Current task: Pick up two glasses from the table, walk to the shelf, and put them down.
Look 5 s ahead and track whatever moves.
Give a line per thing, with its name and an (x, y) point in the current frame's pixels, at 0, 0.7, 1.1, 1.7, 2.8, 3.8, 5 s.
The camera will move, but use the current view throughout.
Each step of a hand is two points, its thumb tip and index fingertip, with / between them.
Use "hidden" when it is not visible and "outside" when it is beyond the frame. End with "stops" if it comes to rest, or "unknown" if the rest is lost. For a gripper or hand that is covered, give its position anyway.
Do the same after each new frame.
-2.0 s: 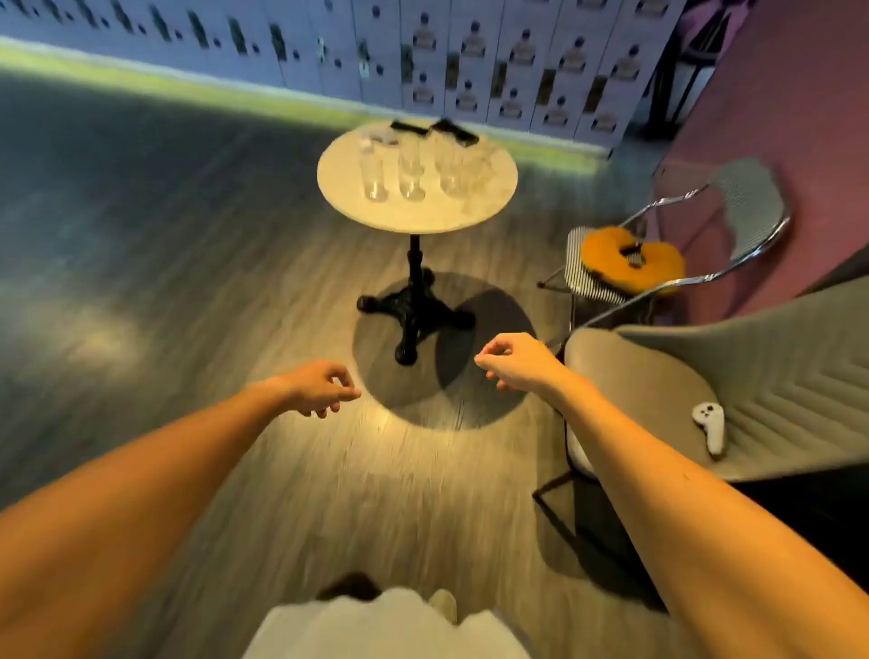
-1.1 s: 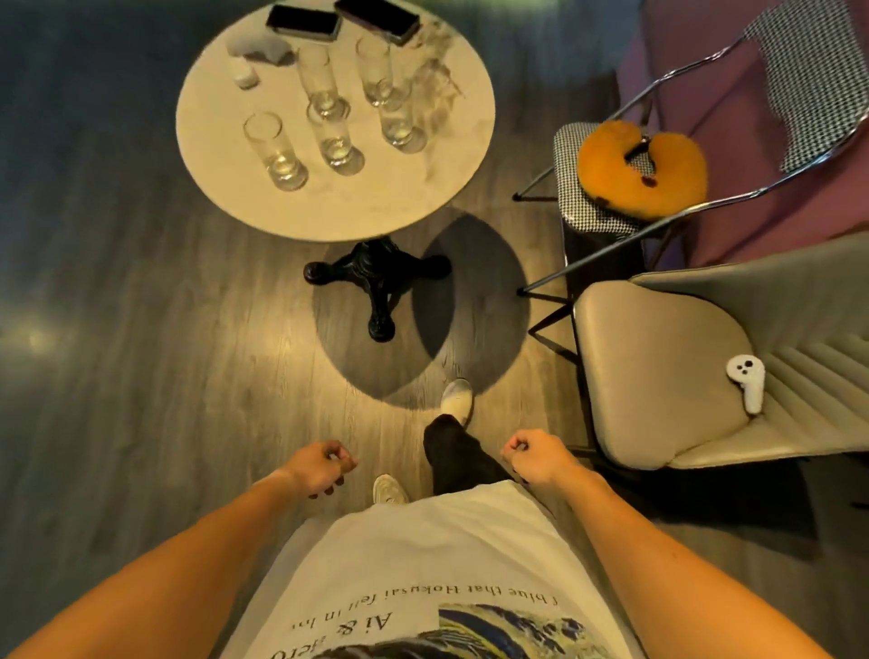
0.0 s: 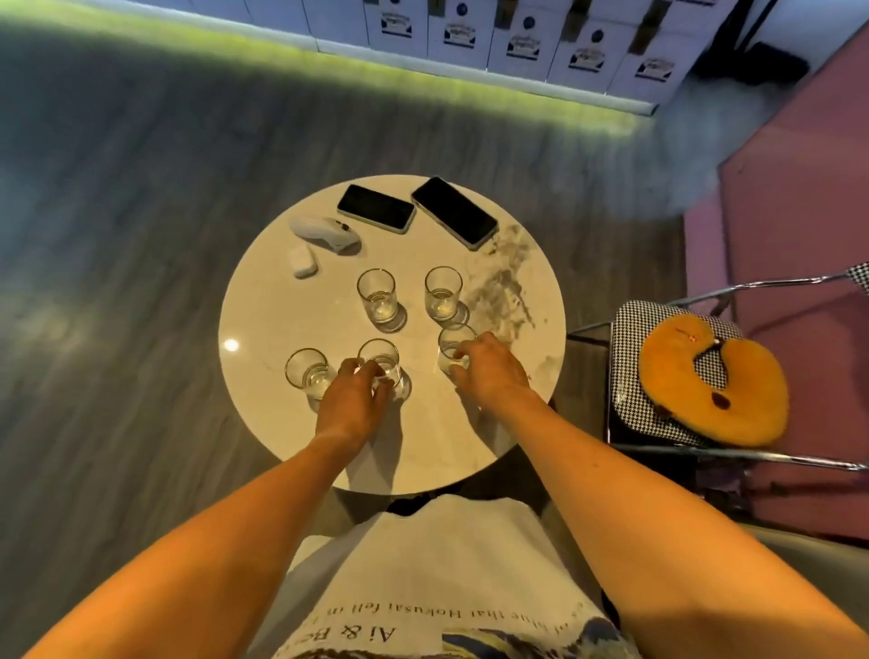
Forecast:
clear drinking glass: (380, 365) (562, 287) (683, 189) (614, 52) outside outside hidden
clear drinking glass: (458, 349) (674, 285) (772, 205) (694, 47) outside outside hidden
left hand: (388, 379)/(380, 368) (588, 297)/(574, 283) (710, 188)/(682, 183) (638, 42)/(618, 47) outside outside outside
right hand: (453, 367)/(454, 354) (680, 291)/(687, 294) (773, 201)/(777, 205) (695, 36)/(701, 48) outside outside unknown

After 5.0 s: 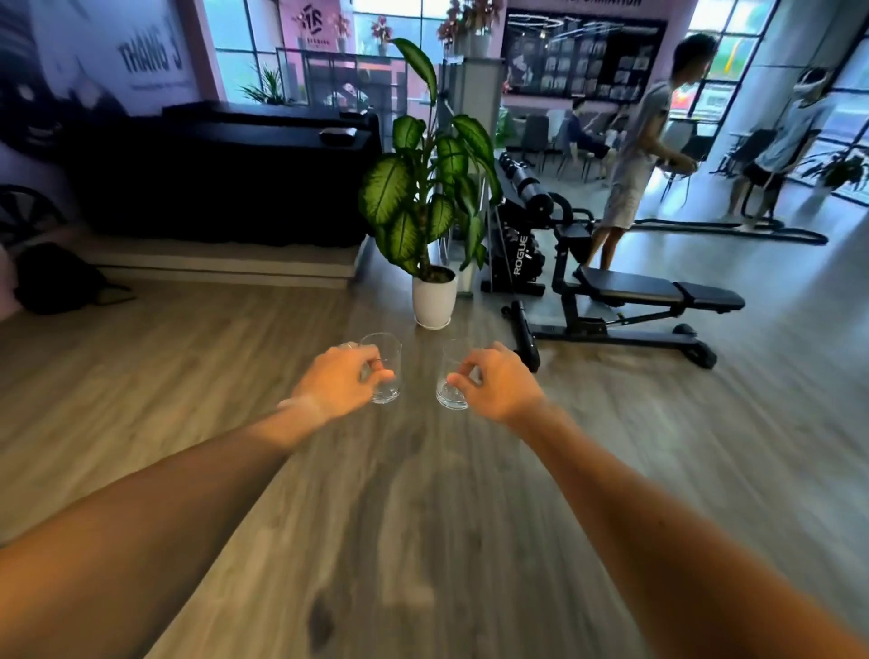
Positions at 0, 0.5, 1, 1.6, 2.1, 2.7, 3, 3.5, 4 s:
clear drinking glass: (382, 367) (354, 246) (313, 188) (272, 150) (204, 138) (124, 117) (74, 103) outside outside
clear drinking glass: (455, 375) (406, 252) (349, 187) (303, 155) (230, 137) (150, 118) (97, 104) outside outside
left hand: (390, 372)/(378, 377) (359, 243)/(351, 246) (317, 186)/(313, 187) (277, 150)/(270, 149) (207, 135)/(200, 138) (129, 115)/(123, 116) (79, 102)/(74, 105) outside outside
right hand: (449, 376)/(459, 377) (400, 243)/(407, 247) (344, 181)/(350, 184) (299, 149)/(303, 152) (225, 130)/(229, 133) (146, 112)/(151, 115) (97, 101)/(101, 103) outside outside

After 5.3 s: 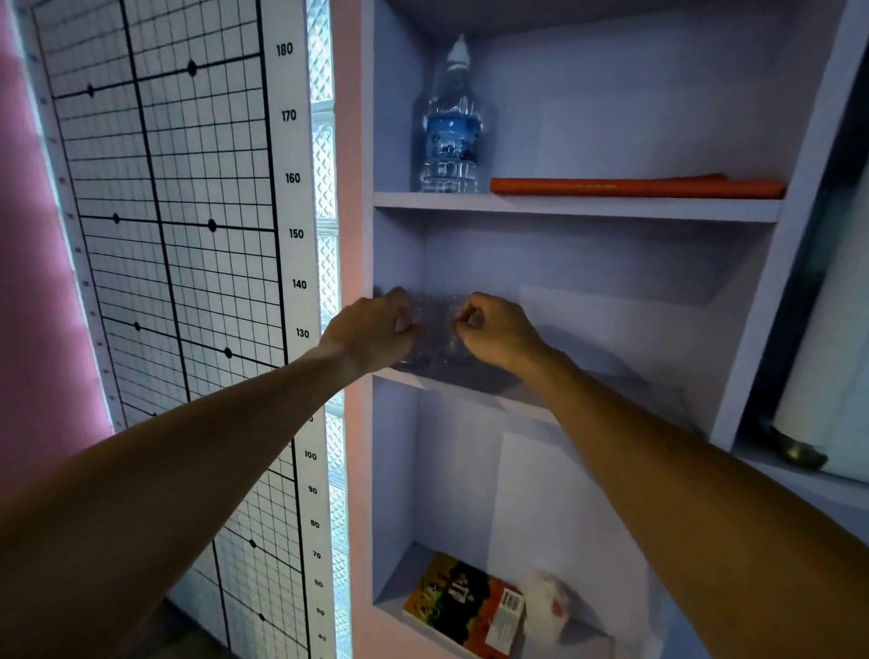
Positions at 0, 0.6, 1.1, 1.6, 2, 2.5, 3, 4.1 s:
clear drinking glass: (411, 330) (405, 328) (411, 329) (396, 366) hidden hidden hidden hidden
clear drinking glass: (459, 330) (442, 318) (444, 319) (425, 363) hidden hidden hidden hidden
left hand: (423, 324)/(410, 312) (421, 322)/(410, 315) (421, 338)/(410, 329) outside unknown
right hand: (459, 326)/(459, 323) (450, 316)/(449, 308) (463, 319)/(453, 310) (220, 584)/(220, 570) outside unknown

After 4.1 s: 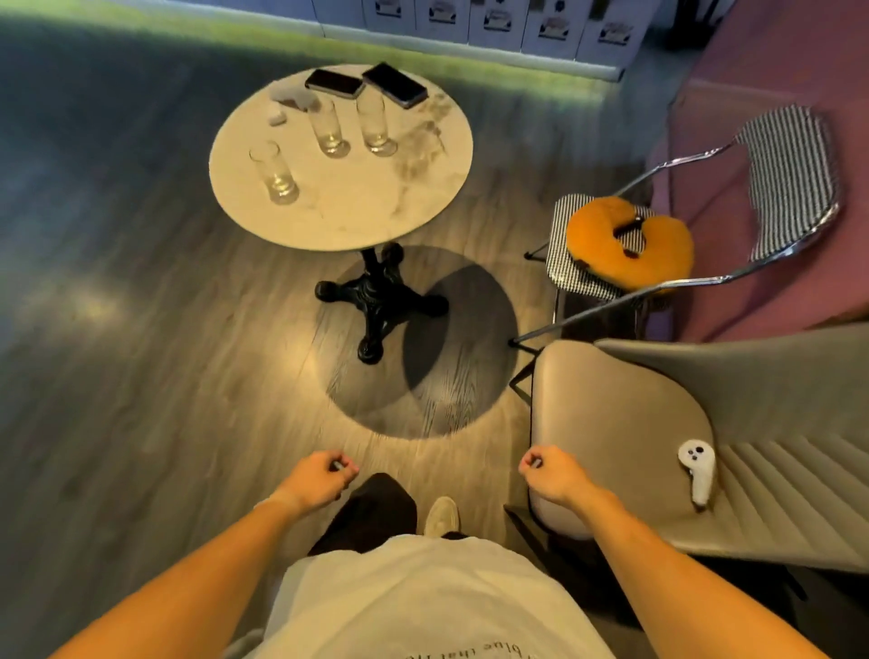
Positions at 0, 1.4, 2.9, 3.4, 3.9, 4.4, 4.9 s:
clear drinking glass: (326, 125) (321, 54) outside outside outside outside outside
clear drinking glass: (373, 122) (364, 54) outside outside outside outside outside
left hand: (355, 468)/(349, 479) (334, 126)/(324, 127) outside outside outside outside outside
right hand: (525, 470)/(520, 478) (376, 121)/(377, 122) outside outside outside outside outside

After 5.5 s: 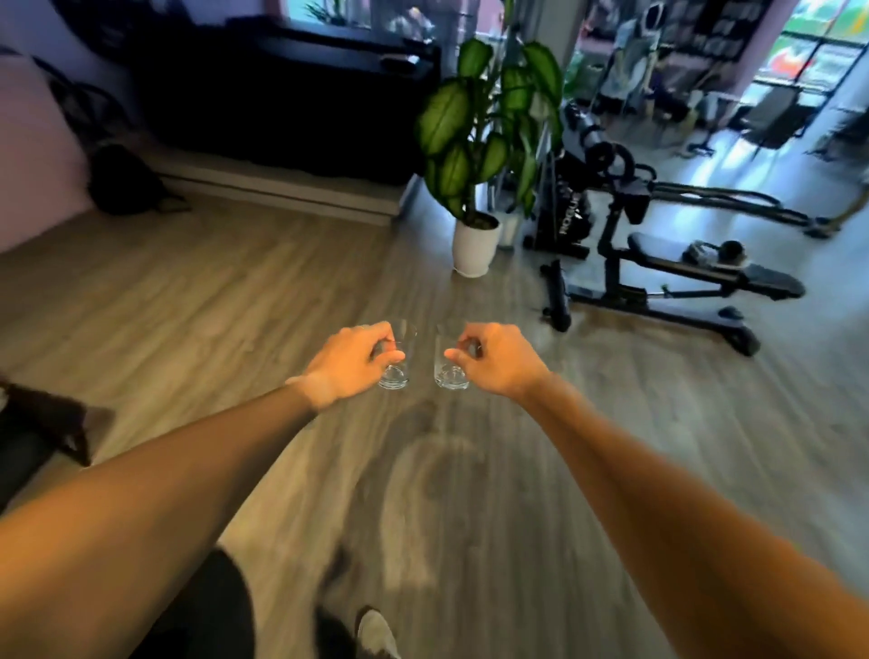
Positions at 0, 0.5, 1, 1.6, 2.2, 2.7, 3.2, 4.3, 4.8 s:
clear drinking glass: (392, 355) (340, 197) (329, 124) (290, 70) (217, 38) (117, 2) outside outside outside
clear drinking glass: (452, 356) (381, 193) (361, 121) (312, 69) (234, 37) (135, 0) outside outside outside
left hand: (396, 347)/(383, 349) (343, 194)/(336, 194) (331, 116)/(325, 118) (289, 64)/(286, 65) (215, 35)/(213, 34) (119, 1)/(115, 1) outside outside outside
right hand: (442, 342)/(454, 346) (378, 185)/(384, 189) (356, 108)/(361, 114) (308, 62)/(313, 64) (228, 29)/(233, 33) outside outside outside outside

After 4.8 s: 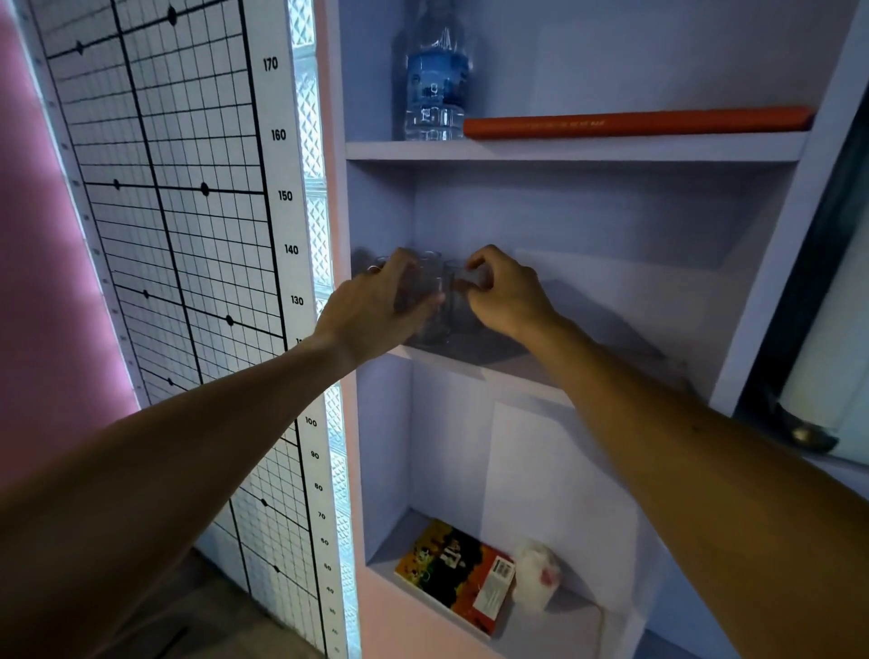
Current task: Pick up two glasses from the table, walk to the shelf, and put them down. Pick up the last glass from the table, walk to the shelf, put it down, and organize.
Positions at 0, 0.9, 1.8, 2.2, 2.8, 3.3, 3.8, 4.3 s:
clear drinking glass: (468, 294) (467, 290) (452, 300) hidden hidden hidden hidden hidden
left hand: (439, 295)/(417, 262) (440, 312)/(408, 265) (197, 540)/(179, 536) outside unknown
right hand: (461, 285)/(470, 269) (493, 281)/(477, 268) (260, 488)/(259, 475) outside outside outside unknown

